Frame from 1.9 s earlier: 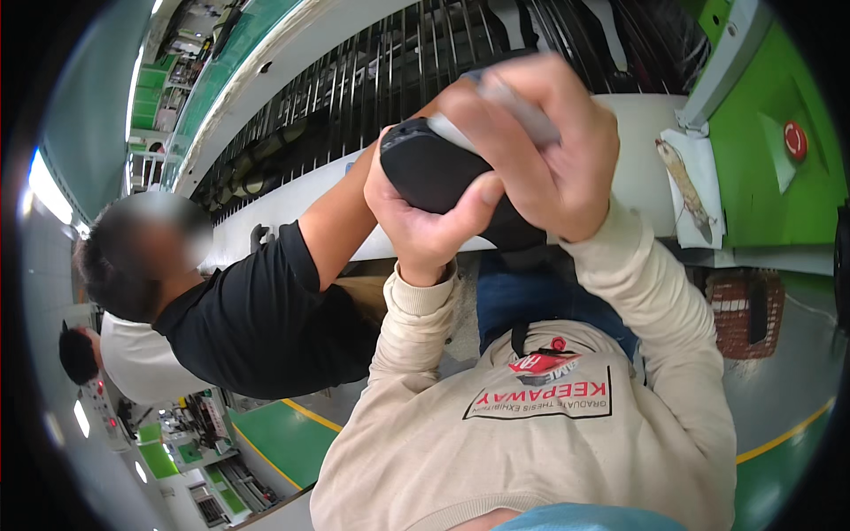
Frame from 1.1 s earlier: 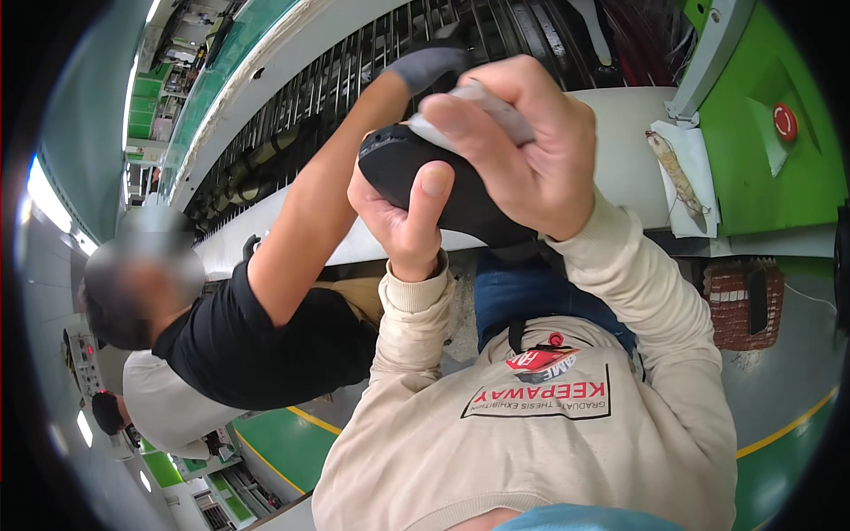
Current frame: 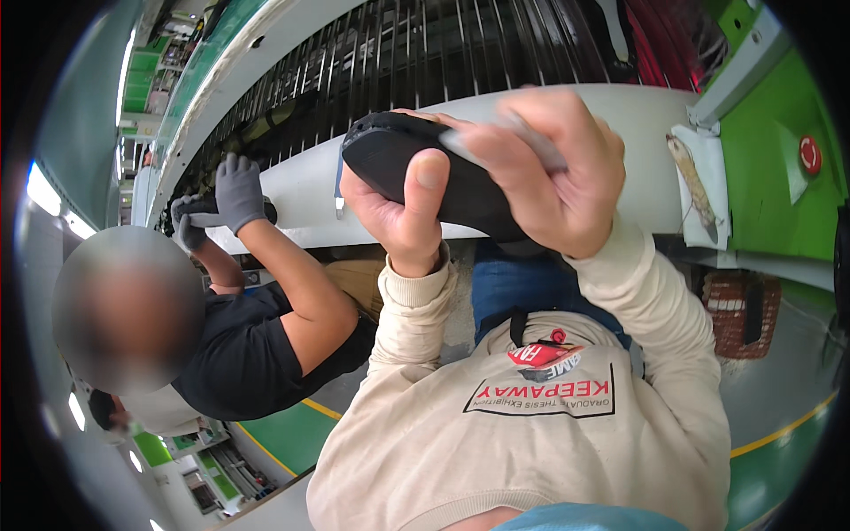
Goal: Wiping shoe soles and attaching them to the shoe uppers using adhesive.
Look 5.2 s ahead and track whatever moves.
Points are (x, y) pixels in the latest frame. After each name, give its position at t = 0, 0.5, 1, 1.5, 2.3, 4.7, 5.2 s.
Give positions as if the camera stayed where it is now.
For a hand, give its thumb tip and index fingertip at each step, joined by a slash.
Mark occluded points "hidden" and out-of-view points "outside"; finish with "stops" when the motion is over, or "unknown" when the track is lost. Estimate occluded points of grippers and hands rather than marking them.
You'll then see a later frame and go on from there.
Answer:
black shoe with ribbed sole: (454, 183) (435, 170) (464, 173) (483, 165) (496, 135) hidden hidden
small white wiping pad: (518, 139) (589, 160) (511, 117) (626, 180) (646, 176) stops
left hand: (431, 160)/(421, 125) (382, 130)/(401, 110) (439, 130)/(425, 127) (533, 161)/(476, 113) (566, 150)/(487, 66) (316, 56)/(326, 40) outside
right hand: (465, 145)/(470, 128) (589, 145)/(588, 148) (469, 120)/(505, 97) (623, 159)/(633, 136) (479, 60)/(455, 67) unknown

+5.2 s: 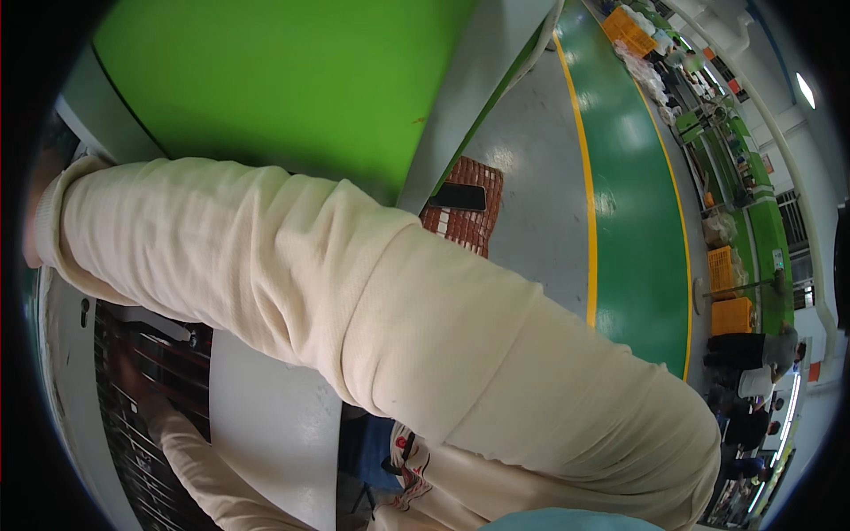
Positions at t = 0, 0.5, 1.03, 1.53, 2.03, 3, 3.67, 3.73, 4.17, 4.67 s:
black shoe upper with white underside: (159, 327) (162, 326) outside outside outside outside outside outside outside outside
black ribbed sole: hidden hidden hidden hidden hidden (283, 512) outside stops
left hand: (110, 339)/(109, 328) (129, 324)/(109, 327) (183, 511)/(177, 500) outside/(200, 528) outside outside outside/(190, 525) outside/(192, 529) outside outside

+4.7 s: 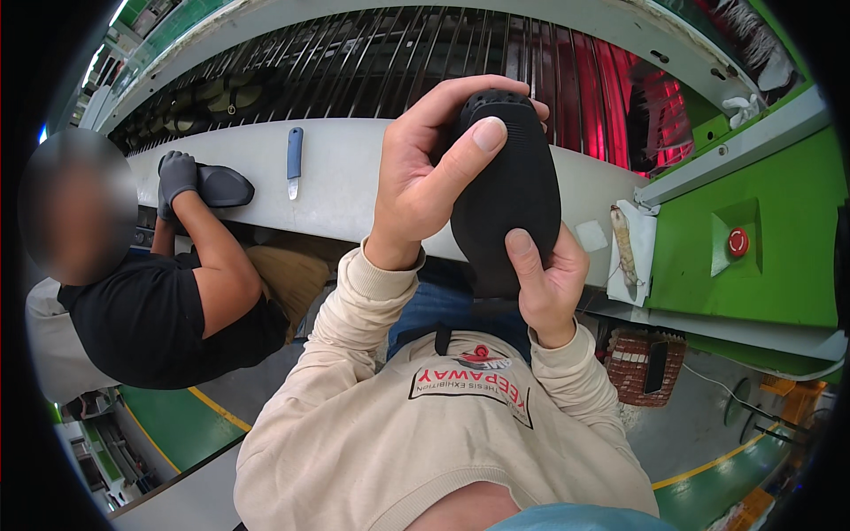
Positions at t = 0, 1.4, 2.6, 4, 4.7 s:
black shoe upper with white underside: (497, 98) (526, 164) (477, 197) (444, 152) (440, 171)
black ribbed sole: (506, 199) (531, 243) (515, 184) (443, 203) (434, 220)
left hand: (496, 129)/(517, 86) (527, 190)/(549, 144) (440, 66)/(525, 66) (375, 147)/(432, 126) (412, 172)/(429, 151)
right hand: (511, 235)/(504, 215) (563, 189)/(575, 245) (506, 126)/(524, 135) (471, 192)/(489, 190) (456, 199)/(481, 210)

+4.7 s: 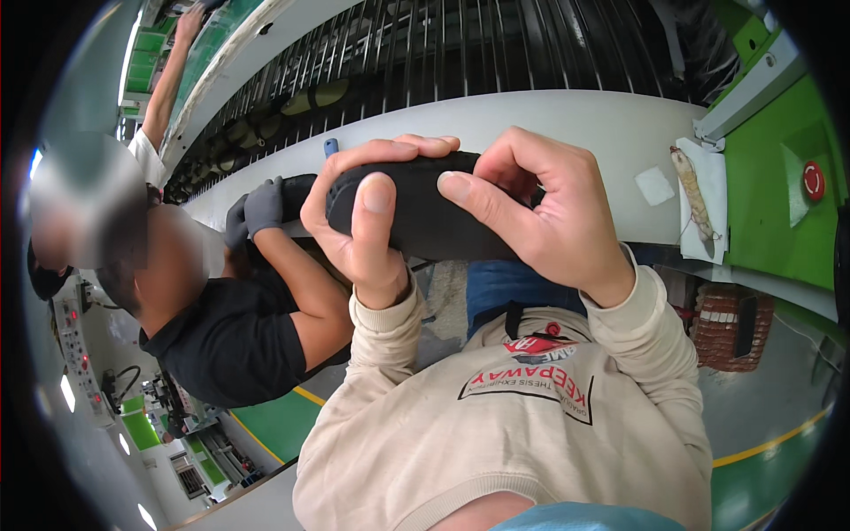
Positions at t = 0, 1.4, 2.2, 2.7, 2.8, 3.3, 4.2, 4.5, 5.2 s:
black dotted shoe upper on green last: hidden (511, 129) (474, 126) (426, 111) (408, 110) (375, 120) (368, 126) (381, 108) (388, 110)
black heeled sole: hidden (621, 190) (603, 215) (501, 143) (484, 145) (443, 143) (429, 149) (447, 150) (451, 142)
left hand: (381, 182)/(408, 147) (553, 139)/(469, 18) (532, 157)/(452, 46) (346, 114)/(403, 35) (332, 123)/(397, 38) (308, 136)/(371, 66) (308, 146)/(361, 83) (322, 132)/(371, 76) (327, 111)/(375, 62)
right hand: (454, 189)/(492, 193) (578, 193)/(614, 123) (541, 175)/(581, 173) (471, 182)/(518, 99) (452, 179)/(493, 96) (421, 171)/(444, 94) (416, 181)/(429, 111) (424, 168)/(437, 99) (425, 164)/(446, 88)

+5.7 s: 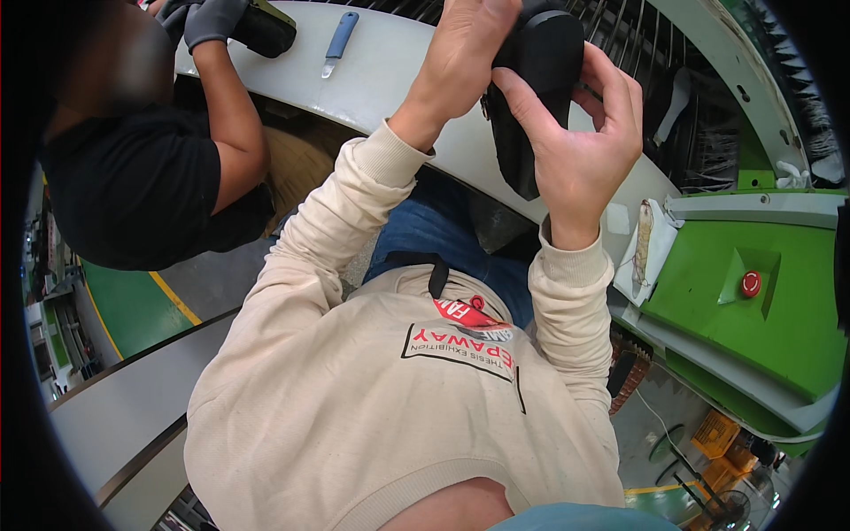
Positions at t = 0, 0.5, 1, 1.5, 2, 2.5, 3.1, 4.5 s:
black dotted shoe upper on green last: (531, 13) (500, 17) (428, 94) (416, 123) (407, 124) (398, 100) (412, 91) (419, 126)
black heeled sole: (542, 80) (533, 86) (465, 129) (454, 155) (441, 140) (426, 110) (428, 115) (429, 151)
left hand: outside (552, 73)/outside (428, 109)/(422, 76) (436, 153)/(421, 104) (429, 138)/(420, 105) (422, 115)/(398, 84) (414, 108)/(397, 86) (411, 143)/(398, 117)
right hand: (507, 78)/(576, 46) (497, 88)/(561, 45) (448, 149)/(471, 98) (446, 177)/(457, 124) (441, 148)/(448, 121) (430, 121)/(439, 96) (422, 117)/(436, 94) (424, 158)/(439, 120)

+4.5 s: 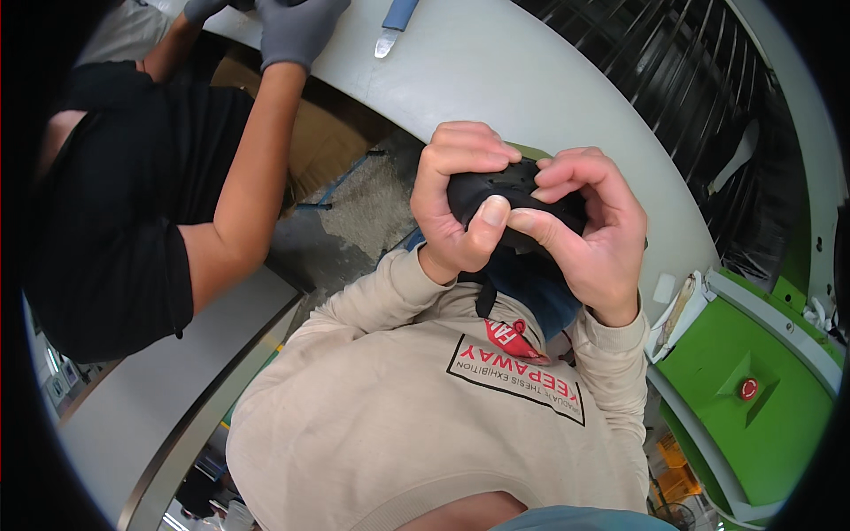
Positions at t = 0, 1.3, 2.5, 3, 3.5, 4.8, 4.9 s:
black dotted shoe upper on green last: (518, 179) (572, 206) (603, 192) (610, 187) (611, 190) (597, 167) (595, 165)
black heeled sole: (525, 219) (562, 238) (577, 225) (586, 216) (589, 219) (575, 205) (575, 206)
left hand: (504, 201)/(494, 160) (529, 231)/(517, 191) (539, 167)/(542, 156) (536, 132)/(540, 128) (522, 125)/(528, 123) (558, 170)/(556, 145) (559, 171)/(556, 145)
right hand: (514, 220)/(545, 179) (543, 238)/(582, 225) (617, 234)/(643, 219) (633, 244)/(647, 230) (644, 260)/(655, 250) (609, 208)/(630, 208) (609, 209)/(630, 208)

